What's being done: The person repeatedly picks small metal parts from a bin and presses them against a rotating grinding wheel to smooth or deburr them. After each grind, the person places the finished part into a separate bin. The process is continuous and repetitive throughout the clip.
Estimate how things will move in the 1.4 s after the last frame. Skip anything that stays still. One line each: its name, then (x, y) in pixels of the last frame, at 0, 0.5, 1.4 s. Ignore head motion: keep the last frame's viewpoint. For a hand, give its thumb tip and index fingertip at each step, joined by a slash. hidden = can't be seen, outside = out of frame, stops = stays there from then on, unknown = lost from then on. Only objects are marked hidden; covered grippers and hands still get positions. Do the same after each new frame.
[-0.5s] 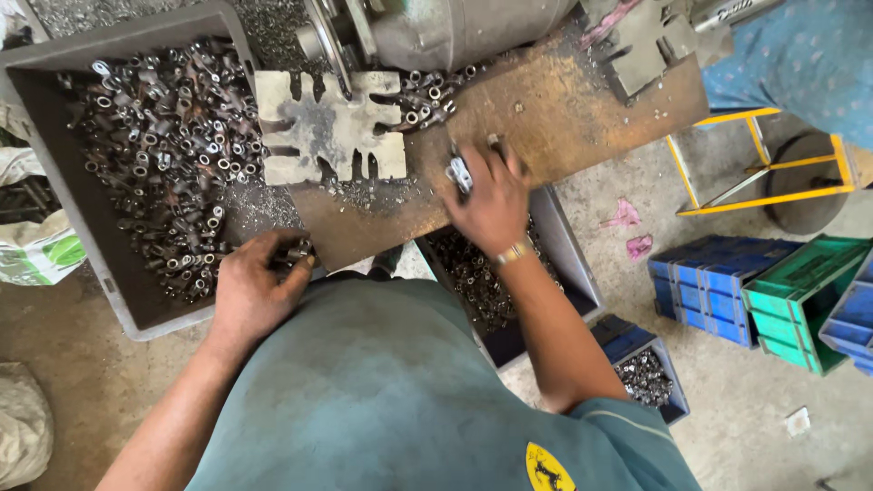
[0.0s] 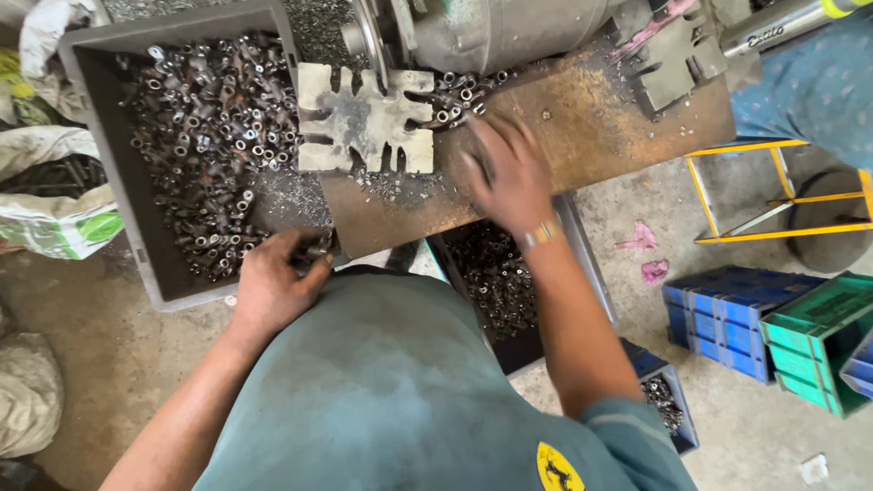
small shiny metal part: (480, 166) (476, 127) hidden
bunch of ring-ended metal parts: (461, 97) (476, 100) (472, 120)
handful of dark metal parts: (312, 251) (248, 279) (262, 239)
left hand: (324, 259)/(318, 236) (267, 279)/(259, 257) (277, 245)/(274, 220)
right hand: (468, 157)/(475, 120) (460, 133)/(475, 80) (450, 142)/(460, 108)

